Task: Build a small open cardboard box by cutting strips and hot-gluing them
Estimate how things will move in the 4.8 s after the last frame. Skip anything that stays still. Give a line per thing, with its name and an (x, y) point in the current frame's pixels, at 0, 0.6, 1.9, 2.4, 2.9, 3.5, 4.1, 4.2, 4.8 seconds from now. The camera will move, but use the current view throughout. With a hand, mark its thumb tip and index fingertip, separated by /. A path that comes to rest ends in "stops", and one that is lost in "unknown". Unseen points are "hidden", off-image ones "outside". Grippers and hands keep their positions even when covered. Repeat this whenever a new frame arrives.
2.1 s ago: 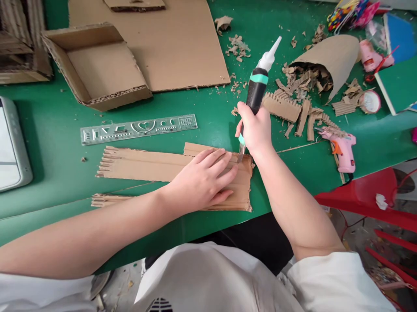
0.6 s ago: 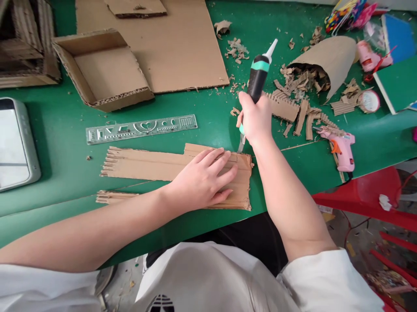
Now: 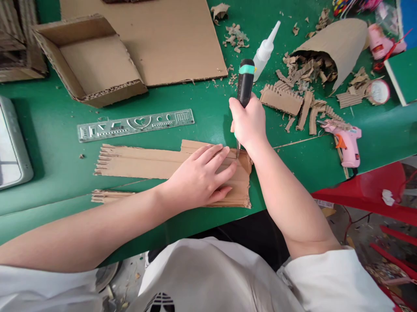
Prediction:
black and teal utility knife: (243, 100) (249, 89) (273, 114) hidden hidden hidden hidden hidden hidden
large slotted cardboard piece: (173, 171) (173, 171) (175, 170) (209, 139) (209, 136) (254, 118) hidden hidden hidden
left hand: (229, 185)/(235, 165) (229, 185)/(234, 165) (222, 147)/(209, 146) (252, 94)/(236, 95) unknown
right hand: (232, 97)/(231, 103) (241, 80)/(235, 88) (266, 126)/(275, 119) (283, 102)/(272, 89) (278, 99)/(271, 111) unknown

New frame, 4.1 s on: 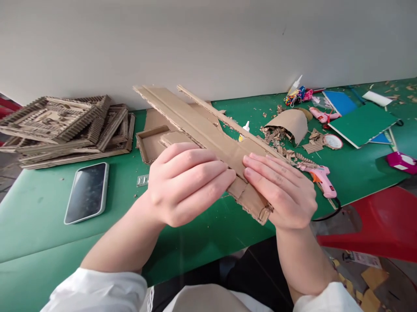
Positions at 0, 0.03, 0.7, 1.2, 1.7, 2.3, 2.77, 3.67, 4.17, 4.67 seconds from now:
black and teal utility knife: (245, 154) (245, 154) (245, 154) (245, 154) (245, 154) (260, 163) (270, 159) (258, 163) stops
large slotted cardboard piece: (212, 143) (212, 143) (210, 146) (220, 131) (212, 137) (208, 136) stops
small cardboard strip: hidden hidden hidden (167, 148) (177, 159) (221, 194) (222, 201) (226, 187) stops
left hand: (221, 180)/(231, 180) (222, 181)/(232, 180) (224, 189)/(237, 188) (181, 135)/(175, 117) (173, 118)/(192, 121) (221, 176)/(217, 172) (224, 208)/(223, 195) (223, 194)/(229, 187) (226, 193)/(231, 187) (226, 193)/(230, 187)
right hand: (253, 181)/(237, 184) (253, 181)/(237, 184) (261, 182)/(242, 184) (259, 161)/(249, 149) (229, 151)/(215, 146) (258, 165)/(259, 155) (262, 159)/(265, 148) (254, 147)/(259, 154) (252, 147)/(253, 152) (248, 153)/(257, 153)

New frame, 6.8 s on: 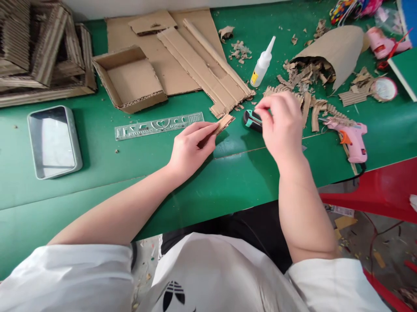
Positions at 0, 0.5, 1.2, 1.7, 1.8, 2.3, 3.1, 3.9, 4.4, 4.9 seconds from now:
small cardboard strip: (218, 128) (218, 132) (217, 128) (220, 125) (222, 125) (214, 133) (212, 131) (195, 120) (220, 145) (235, 130)
left hand: (213, 135)/(221, 127) (215, 136)/(222, 128) (213, 136)/(220, 124) (215, 137)/(212, 110) (216, 136)/(216, 120) (213, 139)/(217, 133) (209, 134)/(212, 132) (199, 117)/(198, 123) (224, 141)/(221, 115) (228, 145)/(236, 135)
right hand: (259, 109)/(253, 110) (232, 125)/(226, 129) (261, 108)/(252, 99) (238, 122)/(237, 106) (238, 121)/(237, 107) (228, 133)/(222, 133) (235, 129)/(223, 126) (280, 105)/(270, 105) (223, 124)/(224, 128) (247, 107)/(242, 112)

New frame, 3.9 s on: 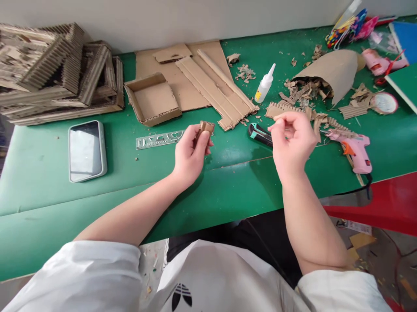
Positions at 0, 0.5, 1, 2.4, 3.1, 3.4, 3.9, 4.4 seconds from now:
black and teal utility knife: (266, 137) (266, 137) (266, 137) (317, 107) (279, 127) stops
small cardboard strip: (206, 133) (227, 155) (240, 141) (232, 159) (239, 169) (236, 167) (239, 163) (238, 163)
left hand: (209, 130)/(208, 135) (231, 151)/(228, 128) (234, 154)/(241, 145) (234, 169)/(236, 157) (235, 189)/(243, 175) (230, 182)/(243, 170) (237, 181)/(237, 171) (236, 180)/(237, 170)
right hand: (280, 120)/(272, 120) (230, 136)/(231, 140) (251, 122)/(247, 126) (314, 94)/(297, 97) (289, 102)/(268, 115) (284, 107)/(268, 111) (290, 106)/(274, 122) (277, 109)/(272, 124)

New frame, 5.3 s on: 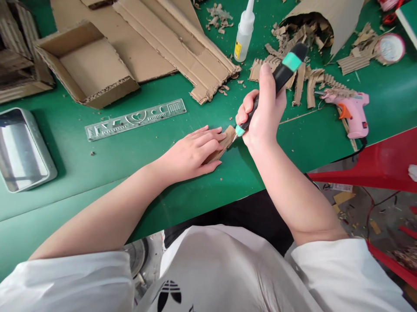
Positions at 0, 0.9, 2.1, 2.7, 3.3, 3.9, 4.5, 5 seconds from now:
black and teal utility knife: (268, 92) (279, 90) (238, 123) (237, 121) (246, 117) (241, 123) (242, 118) (249, 109)
small cardboard strip: (222, 143) (223, 143) (214, 159) (213, 161) (216, 156) (214, 160) (214, 158) (216, 156)
left hand: (220, 162)/(220, 152) (220, 162)/(223, 152) (214, 161)/(221, 161) (214, 161)/(224, 161) (214, 161)/(230, 153) (216, 161)/(225, 160) (216, 162)/(227, 158) (215, 162)/(232, 149)
right hand: (282, 48)/(260, 82) (289, 39)/(267, 78) (238, 90)/(233, 118) (233, 94)/(231, 113) (251, 83)/(242, 110) (245, 89)/(236, 117) (241, 87)/(235, 108) (245, 74)/(242, 101)

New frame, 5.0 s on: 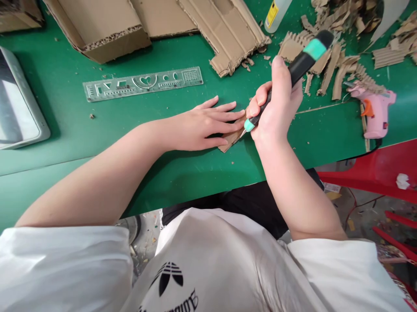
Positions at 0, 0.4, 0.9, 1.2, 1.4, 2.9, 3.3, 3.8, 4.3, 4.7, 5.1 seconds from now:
black and teal utility knife: (284, 85) (282, 91) (280, 85) (279, 83) (279, 82) (280, 88) (271, 94) (281, 84) (294, 74) (285, 85) (280, 84)
left hand: (231, 142)/(248, 132) (232, 141)/(247, 133) (233, 144)/(243, 140) (232, 143)/(245, 135) (233, 141)/(248, 132) (233, 141)/(245, 137) (233, 142)/(238, 144) (234, 142)/(244, 140) (235, 143)/(251, 130) (235, 141)/(247, 136) (236, 142)/(243, 141)
right hand: (298, 34)/(275, 75) (305, 42)/(270, 82) (289, 40)/(266, 76) (291, 37)/(268, 73) (285, 35)/(269, 74) (304, 31)/(270, 78) (277, 50)/(256, 84) (288, 38)/(270, 78) (295, 30)/(282, 69) (296, 38)/(268, 80) (286, 37)/(264, 80)

